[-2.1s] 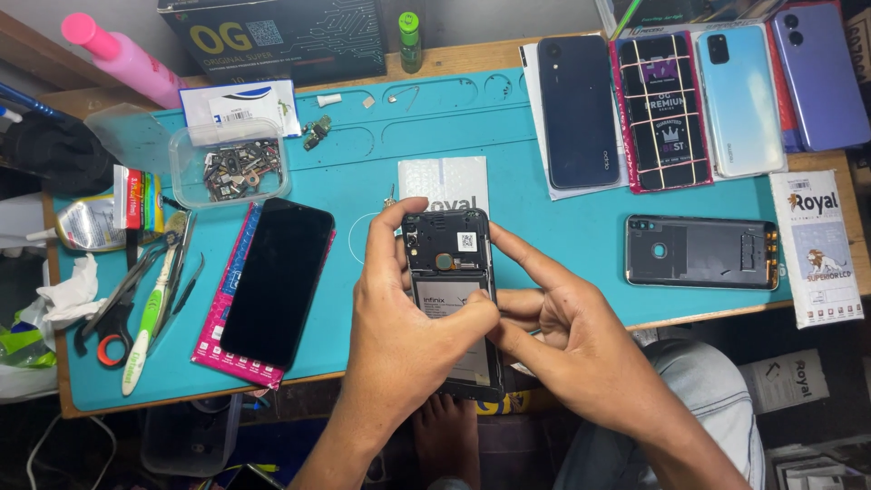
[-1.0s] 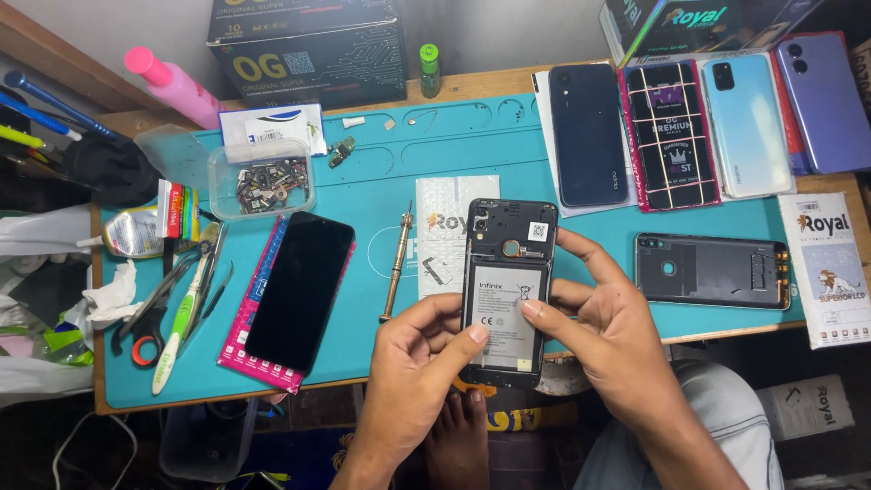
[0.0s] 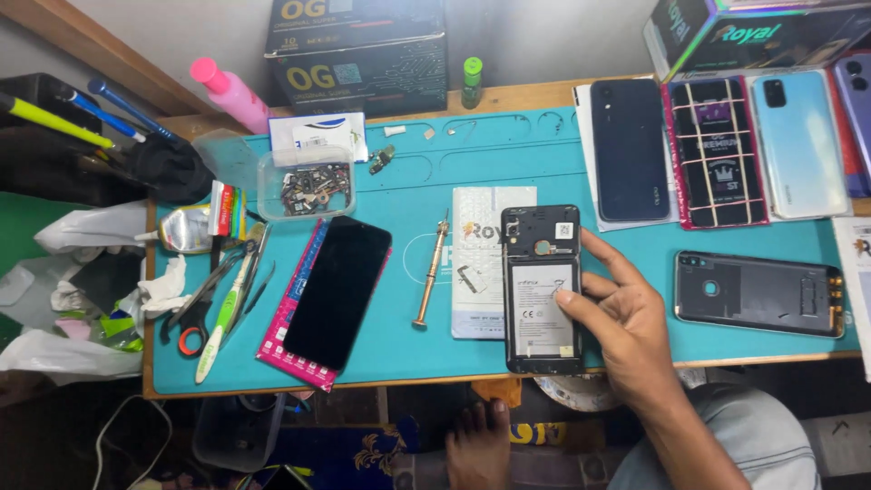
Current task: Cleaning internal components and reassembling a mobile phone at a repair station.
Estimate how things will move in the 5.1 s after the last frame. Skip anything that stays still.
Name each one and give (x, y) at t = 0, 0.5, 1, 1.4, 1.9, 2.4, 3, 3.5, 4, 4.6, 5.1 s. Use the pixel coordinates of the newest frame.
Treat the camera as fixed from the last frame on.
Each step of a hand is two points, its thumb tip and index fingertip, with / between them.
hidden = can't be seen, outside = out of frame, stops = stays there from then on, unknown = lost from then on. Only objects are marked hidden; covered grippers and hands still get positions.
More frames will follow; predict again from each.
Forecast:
opened phone with exposed battery: (543, 290) (541, 293) (546, 290) (528, 305) (498, 285) (499, 279) (497, 269) stops
phone back cover: (758, 294) (758, 294) (758, 294) (758, 294) (758, 294) (754, 298) (649, 330) (605, 299) (620, 292) (692, 297) (681, 305)
small black SIM tray: (807, 295) (807, 295) (807, 295) (807, 295) (807, 295) hidden hidden (654, 313) hidden hidden (571, 263)
left hand: (495, 406)/(494, 414) (494, 408)/(492, 412) (507, 408)/(506, 410) (513, 328)/(517, 300) (489, 307)/(485, 280) (483, 303)/(458, 273) (574, 324)/(543, 271) (552, 283)/(547, 244) (682, 327)/(676, 286) (613, 262)/(615, 256) (620, 276)/(600, 248)
right hand: (559, 297)/(572, 232) (562, 296)/(574, 232) (566, 297)/(574, 235) (556, 314)/(555, 251) (655, 322)/(663, 267) (767, 351)/(770, 261) (666, 376)/(673, 276) (690, 330)/(669, 266) (696, 326)/(677, 270) (752, 317)/(737, 281) (764, 326)/(743, 294)

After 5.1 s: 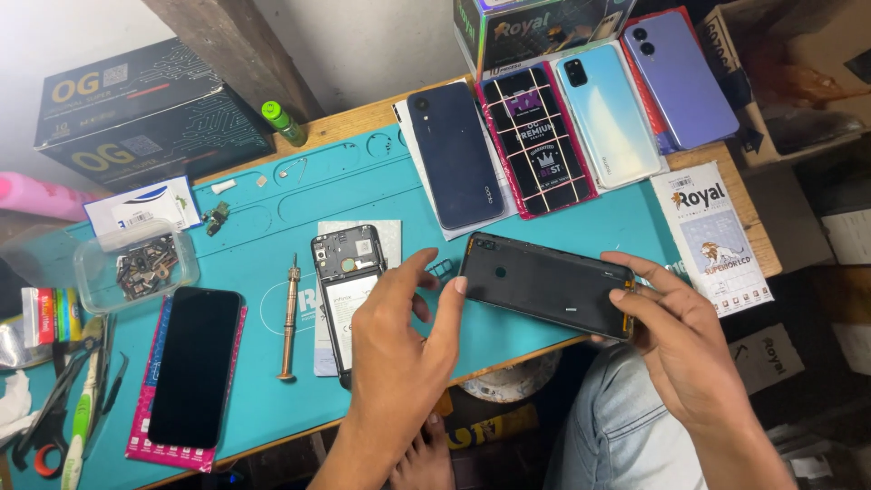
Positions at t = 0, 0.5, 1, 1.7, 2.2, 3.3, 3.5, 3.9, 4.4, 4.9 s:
phone back cover: (547, 286) (504, 342) (486, 361) (487, 359) (502, 316) (416, 342) (393, 353) (406, 351) (427, 336) (447, 339)
crumpled white tissue: (12, 403) (12, 403) (12, 403) (12, 403) (12, 403) (141, 400) (342, 425) (399, 404) (383, 381) (373, 342)
left hand: (454, 283)/(440, 256) (415, 296)/(434, 271) (404, 307)/(424, 280) (394, 303)/(404, 274) (209, 385)/(219, 360) (90, 426)/(93, 425) (295, 432)/(291, 432) (407, 434)/(381, 379) (393, 371)/(394, 371) (392, 316)/(391, 332)
right hand: (615, 292)/(598, 263) (533, 336)/(509, 287) (510, 333)/(485, 290) (491, 329)/(478, 278) (512, 299)/(509, 249) (441, 337)/(428, 302) (431, 358)/(410, 347) (421, 376)/(430, 387) (439, 344)/(430, 333) (445, 329)/(466, 239)

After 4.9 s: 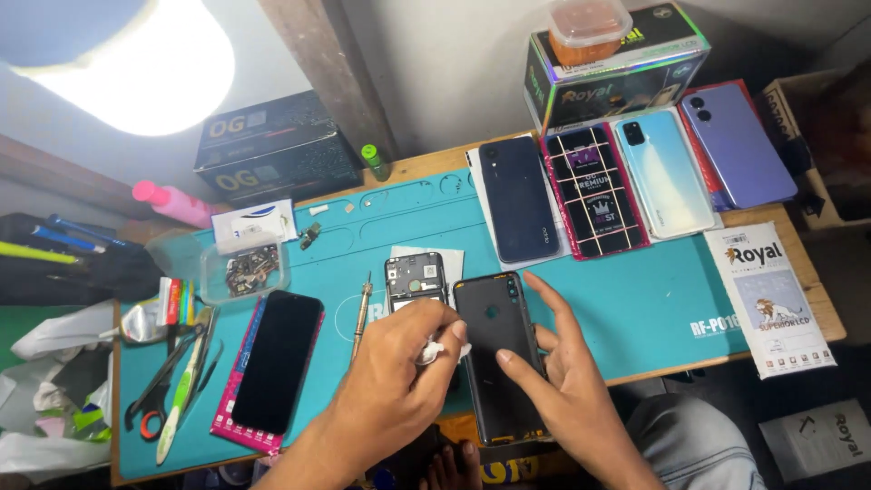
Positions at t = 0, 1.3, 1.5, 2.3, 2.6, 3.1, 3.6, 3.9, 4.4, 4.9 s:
phone back cover: (502, 358) (540, 324) (602, 279) (547, 343) (539, 351) (677, 272) (540, 351) (541, 361) (663, 278) (645, 276)
crumpled white tissue: (438, 351) (445, 313) (412, 323) (391, 368) (389, 365) (407, 356) (405, 358) (405, 360) (481, 342) hidden
left hand: (460, 329)/(456, 344) (472, 304)/(483, 300) (439, 312)/(447, 314) (414, 360)/(420, 359) (415, 356)/(421, 355) (432, 347)/(438, 343) (434, 345)/(439, 344) (432, 347)/(437, 346) (514, 327)/(513, 330) (570, 304)/(568, 307)
right hand: (501, 349)/(524, 271) (542, 321)/(546, 287) (590, 291)/(618, 258) (533, 383)/(553, 349) (535, 391)/(546, 360) (660, 284)/(697, 246) (558, 360)/(525, 343) (559, 365)/(524, 350) (652, 291)/(678, 259) (634, 288)/(643, 278)

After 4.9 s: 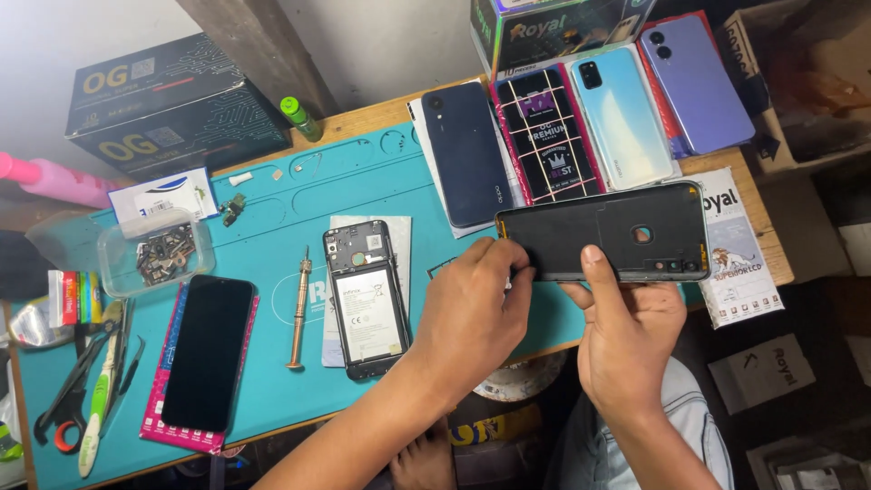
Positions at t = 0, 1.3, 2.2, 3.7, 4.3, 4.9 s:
phone back cover: (602, 235) (409, 363) (406, 362) (400, 387) (426, 359) (427, 371)
crumpled white tissue: hidden (357, 393) (320, 392) (355, 396) (356, 368) (361, 361)
left hand: (524, 270)/(522, 273) (380, 378)/(381, 369) (343, 383)/(350, 374) (354, 376)/(352, 364) (378, 355)/(371, 368) (368, 346)/(364, 342)
right hand: (590, 249)/(599, 237) (408, 358)/(396, 355) (406, 370)/(421, 286) (396, 401)/(387, 326) (450, 388)/(415, 318) (420, 386)/(410, 310)

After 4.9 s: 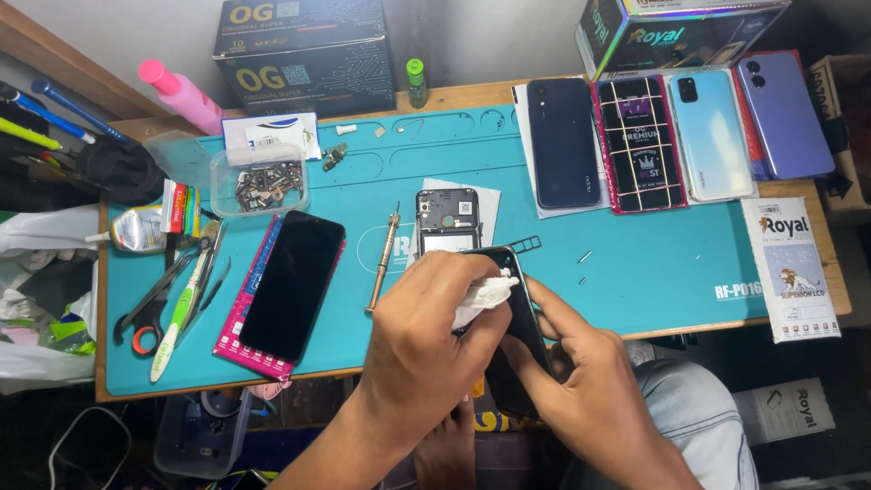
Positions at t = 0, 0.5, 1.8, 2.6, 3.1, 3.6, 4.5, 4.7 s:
phone back cover: (514, 331) (515, 329) (523, 330) (537, 321) (541, 308) (542, 320) stops
crumpled white tissue: (485, 298) (486, 292) (477, 287) (469, 323) (505, 353) (487, 322) (495, 281) (502, 279)
left hand: (490, 287)/(493, 280) (488, 281)/(495, 279) (493, 279)/(495, 275) (507, 317)/(515, 310) (502, 328)/(530, 318) (492, 318)/(501, 316) (504, 276)/(506, 258) (507, 273)/(510, 252)
right hand: (505, 344)/(504, 273) (517, 344)/(514, 271) (517, 349)/(516, 263) (537, 333)/(524, 295) (535, 322)/(529, 323) (541, 329)/(608, 215) (532, 331)/(545, 244) (527, 333)/(536, 242)

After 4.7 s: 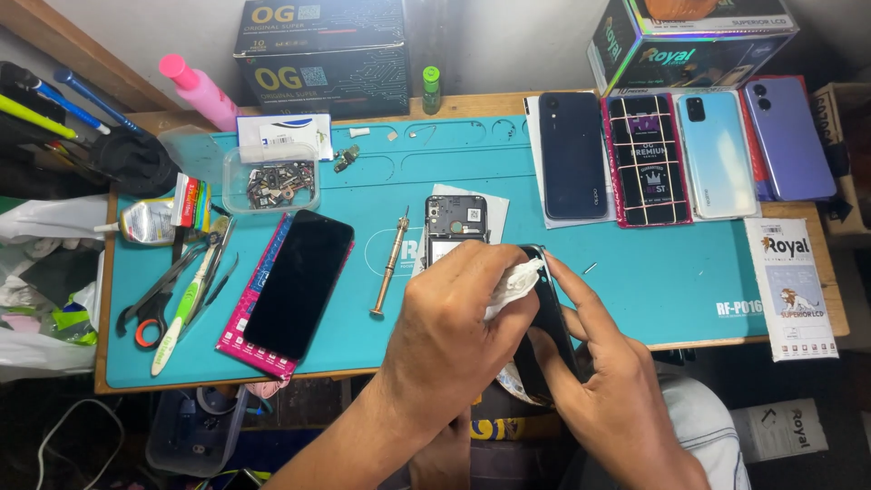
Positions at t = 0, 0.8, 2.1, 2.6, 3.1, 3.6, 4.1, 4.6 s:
phone back cover: (544, 324) (543, 332) (507, 358) (519, 343) (539, 324) (561, 303) (570, 307) (564, 301)
crumpled white tissue: (514, 286) (507, 289) (166, 262) (161, 269) stops
green and white toothbrush: (186, 302) (186, 302) (186, 302) (186, 302) (186, 302) (186, 302) (132, 315) (278, 329)
left hand: (519, 281)/(523, 260) (514, 280)/(519, 265) (188, 261)/(156, 229) (291, 251)/(292, 224) unknown
right hand: (534, 341)/(546, 252) (532, 347)/(540, 262) (489, 359)/(499, 262) (546, 356)/(551, 294) unknown

